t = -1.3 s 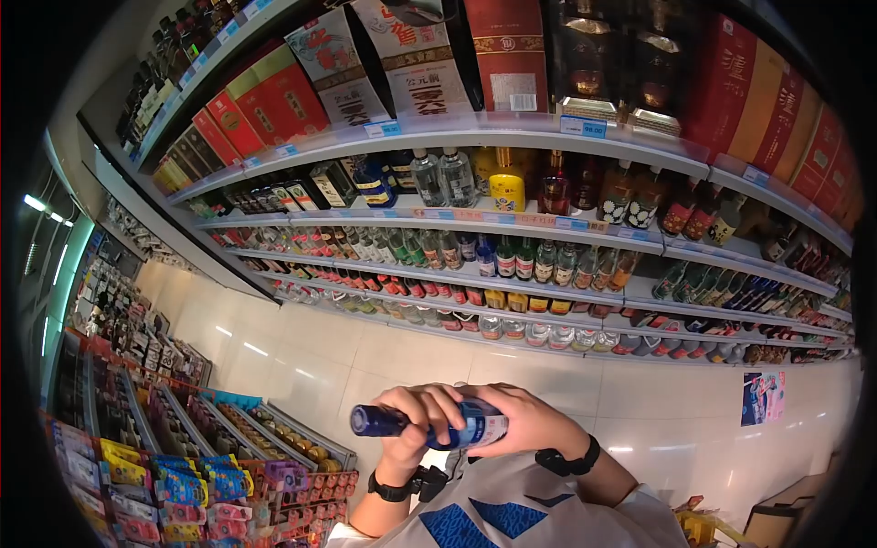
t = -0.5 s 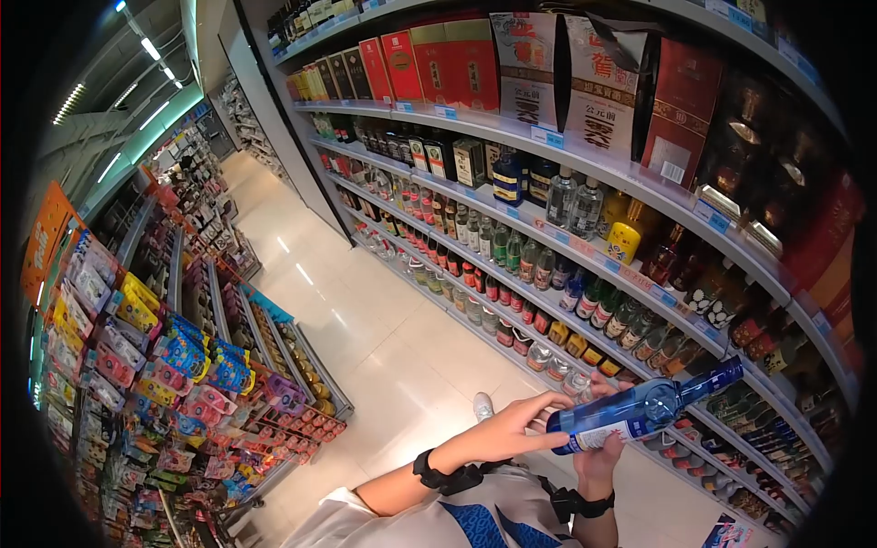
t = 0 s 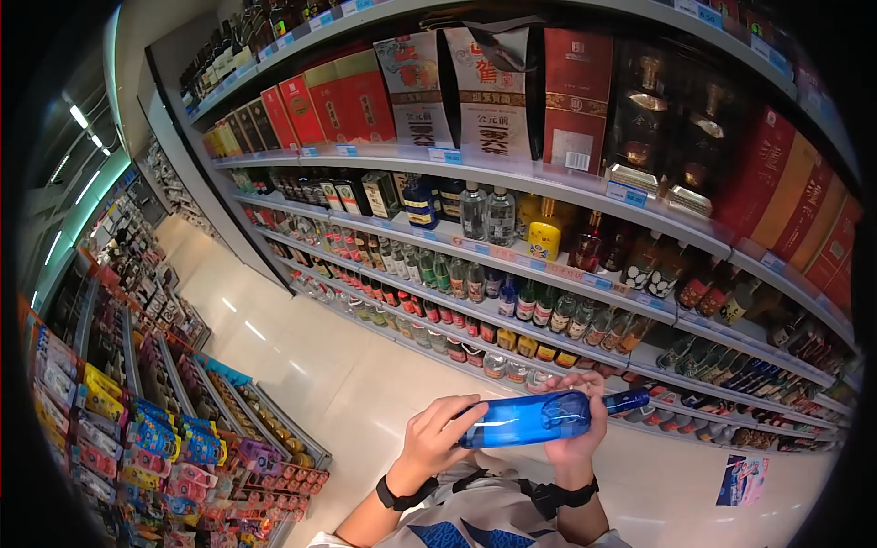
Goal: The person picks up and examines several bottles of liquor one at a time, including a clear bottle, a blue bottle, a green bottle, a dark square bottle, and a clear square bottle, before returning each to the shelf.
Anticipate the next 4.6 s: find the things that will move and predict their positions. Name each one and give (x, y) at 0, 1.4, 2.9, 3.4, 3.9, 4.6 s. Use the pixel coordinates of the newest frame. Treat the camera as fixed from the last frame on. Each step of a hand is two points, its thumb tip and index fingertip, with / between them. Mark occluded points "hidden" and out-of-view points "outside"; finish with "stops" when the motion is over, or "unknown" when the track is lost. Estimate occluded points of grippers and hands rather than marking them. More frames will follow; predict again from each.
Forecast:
blue glass bottle: (541, 418) (451, 341) (482, 289) hidden hidden hidden
left hand: (474, 438)/(487, 402) (432, 364)/(422, 340) (365, 360)/(358, 356) (375, 357)/(370, 353) (394, 342)/(390, 337) (407, 330)/(404, 323)
right hand: (602, 396)/(586, 375) (440, 342)/(448, 322) (471, 289)/(487, 287) (481, 284)/(489, 287) (487, 285)/(493, 285) (523, 301)/(533, 300)

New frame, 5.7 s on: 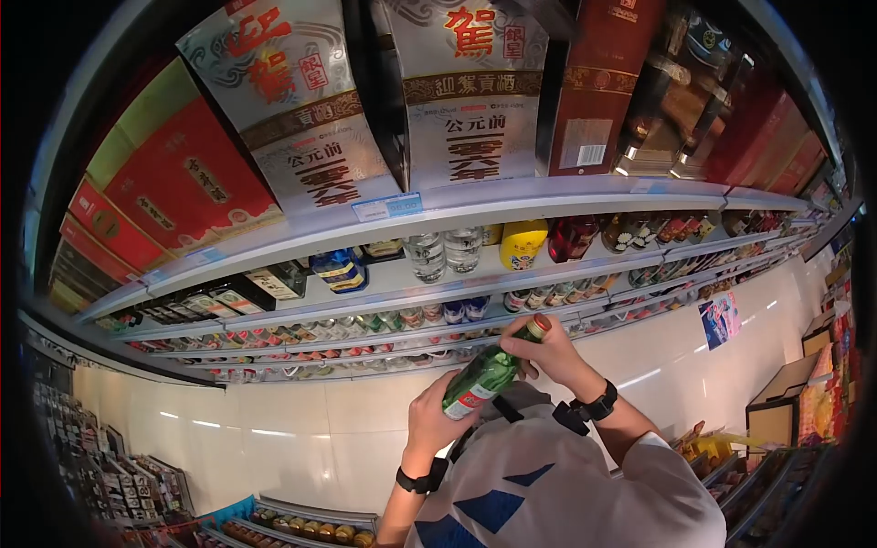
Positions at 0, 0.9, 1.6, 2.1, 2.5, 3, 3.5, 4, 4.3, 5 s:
green bottle with red and white label: (486, 374) (611, 399) (632, 431) (639, 447) (616, 452) (634, 447) (628, 449) (601, 457) (584, 465) (561, 419)
left hand: (477, 406)/(456, 371) (613, 446)/(584, 417) (636, 474)/(613, 450) (626, 476)/(622, 461) (584, 482)/(615, 474) (624, 479)/(610, 455) (622, 486)/(608, 457) (602, 488)/(580, 465) (576, 494)/(560, 471) (538, 466)/(518, 436)
right hand: (502, 351)/(502, 352) (625, 356)/(618, 368) (649, 402)/(636, 408) (660, 385)/(646, 392) (622, 387)/(616, 406) (665, 392)/(650, 401) (653, 410)/(645, 412) (621, 426)/(610, 421) (603, 424)/(602, 426) (572, 395)/(583, 398)

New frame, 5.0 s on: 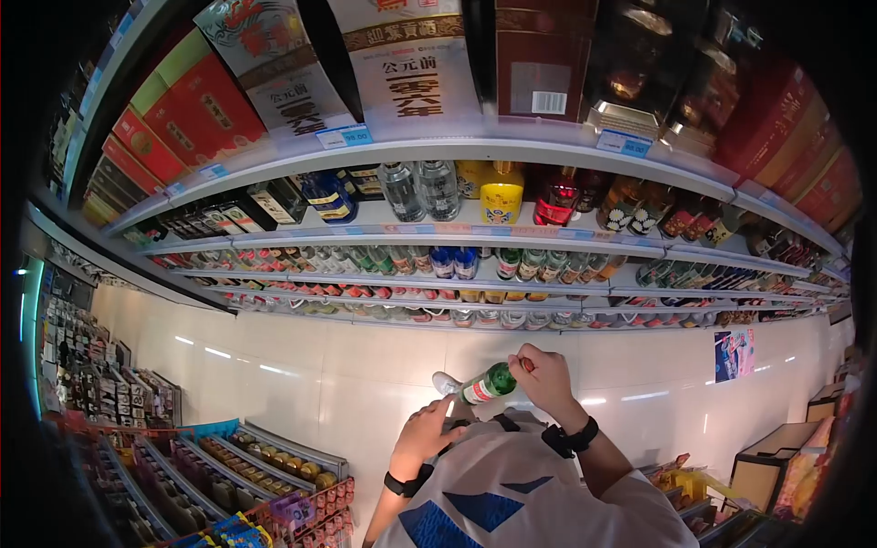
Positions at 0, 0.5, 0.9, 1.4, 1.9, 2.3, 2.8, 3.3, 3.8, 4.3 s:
green bottle with red and white label: (493, 382) (486, 276) (484, 259) (489, 260) hidden hidden hidden hidden hidden hidden
left hand: (466, 429)/(455, 392) (388, 387)/(375, 363) (369, 371)/(355, 350) (389, 359)/(376, 341) (394, 357)/(374, 340) (390, 361)/(372, 349) (383, 366)/(369, 356) (355, 381)/(343, 371) (328, 404)/(316, 397) (289, 379)/(281, 376)
right hand: (510, 359)/(523, 367) (496, 269)/(504, 272) (494, 255)/(503, 264) (491, 254)/(497, 257) (479, 253)/(492, 253) (482, 252)/(494, 251) (490, 248)/(499, 250) (469, 245)/(486, 235) (410, 297)/(420, 286) (275, 292)/(275, 282)

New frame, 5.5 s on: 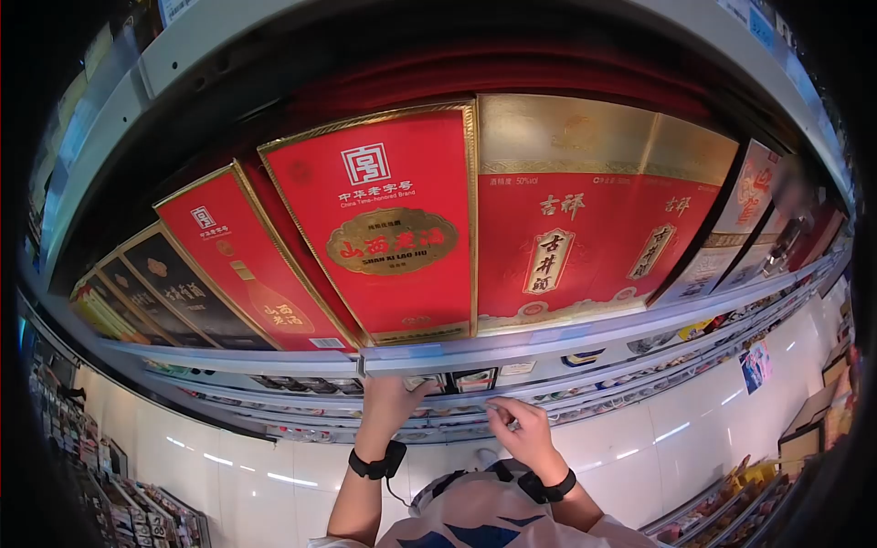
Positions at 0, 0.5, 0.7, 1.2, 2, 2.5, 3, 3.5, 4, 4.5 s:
dark square Jägermeister bottle: (422, 384) (428, 397) (432, 417) (428, 461) (369, 465) (359, 468) (317, 501) (327, 498) (378, 498) (429, 467)
left hand: (436, 389)/(422, 361) (430, 415)/(421, 380) (423, 430)/(429, 404) (434, 493)/(414, 455) (307, 485)/(304, 405) (297, 508)/(307, 421) (268, 478)/(295, 444) (277, 508)/(291, 451) (354, 525)/(355, 472) (423, 502)/(417, 480)
right hand: (492, 414)/(491, 403) (504, 425)/(506, 416) (487, 437)/(489, 422) (446, 456)/(436, 428) (432, 455)/(390, 456) (410, 508)/(388, 447) outside/(335, 528) (341, 543)/(332, 485) (410, 538)/(380, 485) (437, 475)/(433, 449)

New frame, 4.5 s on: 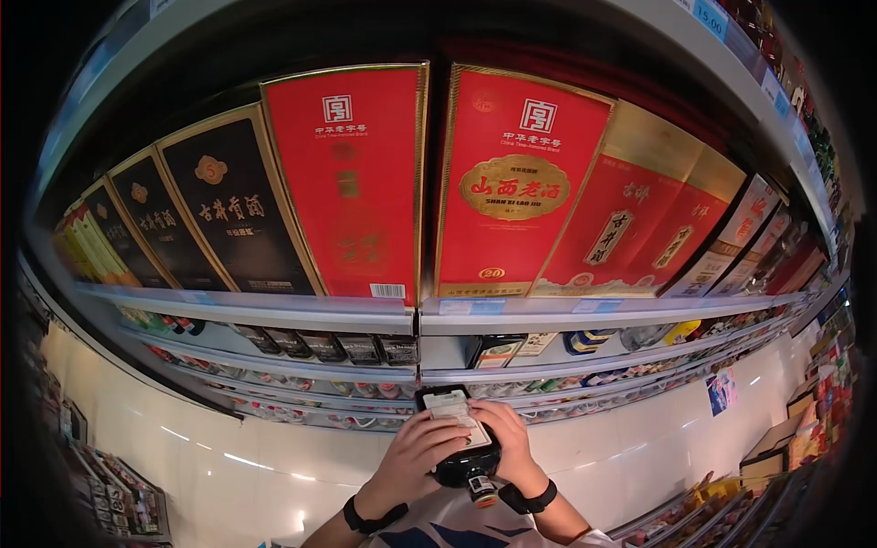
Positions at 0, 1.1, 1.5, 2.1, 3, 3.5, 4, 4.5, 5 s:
dark square Jägermeister bottle: (459, 436) (451, 385) (448, 384) (449, 365) (440, 357) hidden hidden hidden hidden
left hand: (460, 470)/(465, 442) (437, 406)/(453, 379) (443, 395)/(447, 363) (438, 384)/(443, 350) (451, 346)/(439, 331) (469, 347)/(452, 320) (474, 339)/(459, 312) (460, 331)/(443, 310) (464, 332)/(450, 318)
right hand: (470, 442)/(472, 413) (471, 392)/(469, 360) (474, 394)/(473, 361) (474, 379)/(471, 352) (514, 385)/(514, 382) (545, 383)/(541, 379) (554, 389)/(551, 389) (560, 350)/(569, 339) (550, 335)/(552, 326)

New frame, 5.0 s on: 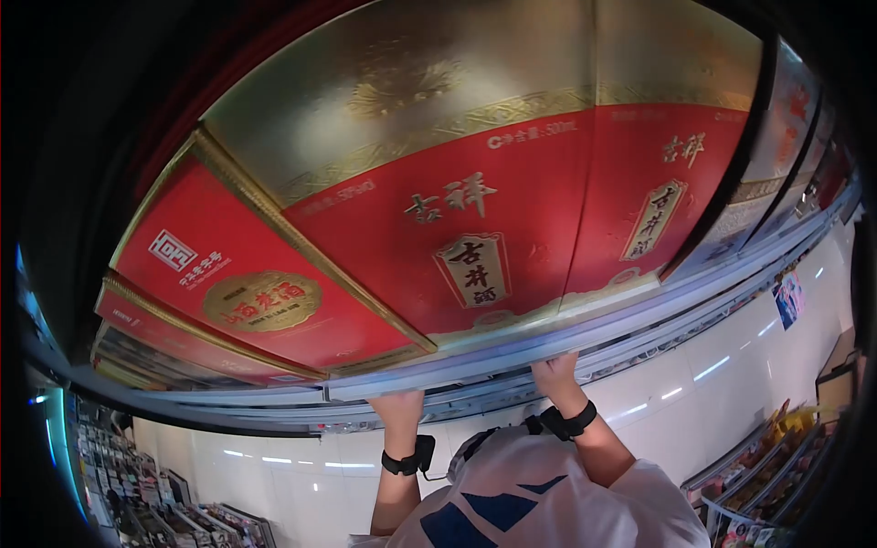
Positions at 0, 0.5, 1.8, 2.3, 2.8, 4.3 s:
clear square bottle with cream label: hidden hidden (526, 388) (504, 486) (497, 522) outside
left hand: (418, 367)/(400, 354) (413, 382)/(391, 368) (397, 444)/(372, 426) (426, 486)/(405, 462) (471, 536)/(484, 506) outside
right hand: (526, 345)/(528, 333) (524, 342)/(527, 325) (533, 390)/(532, 371) (492, 500)/(514, 477) outside/(526, 483) outside

